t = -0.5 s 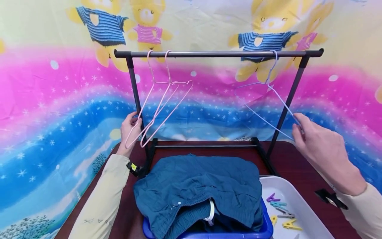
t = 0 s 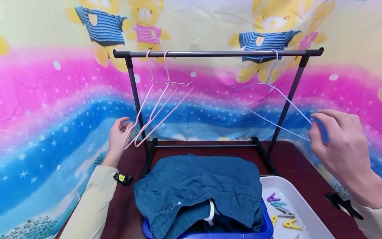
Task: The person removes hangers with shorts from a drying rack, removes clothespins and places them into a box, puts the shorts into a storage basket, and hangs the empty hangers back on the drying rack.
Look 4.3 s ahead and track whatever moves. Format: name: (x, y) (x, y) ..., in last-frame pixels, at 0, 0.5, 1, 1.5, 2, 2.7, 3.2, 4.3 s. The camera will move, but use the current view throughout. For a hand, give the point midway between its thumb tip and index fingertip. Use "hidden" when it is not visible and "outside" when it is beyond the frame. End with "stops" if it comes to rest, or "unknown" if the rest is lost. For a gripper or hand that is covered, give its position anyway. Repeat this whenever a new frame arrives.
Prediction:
left hand: (132, 120) (130, 130) (140, 149) (148, 158) (156, 166) (157, 173) (155, 172) (155, 146)
right hand: (314, 121) (294, 137) (263, 143) (249, 149) (241, 157) (242, 163) (246, 164) (249, 143)

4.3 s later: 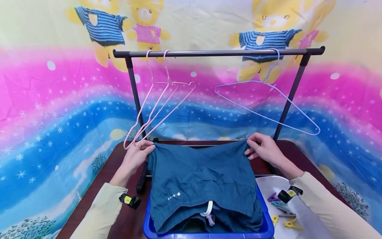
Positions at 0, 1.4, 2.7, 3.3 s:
dark teal shorts: (203, 183) (207, 177) (209, 192) (209, 193)
left hand: (156, 146) (150, 139) (165, 218) (168, 221)
right hand: (249, 143) (261, 137) (261, 212) (255, 219)

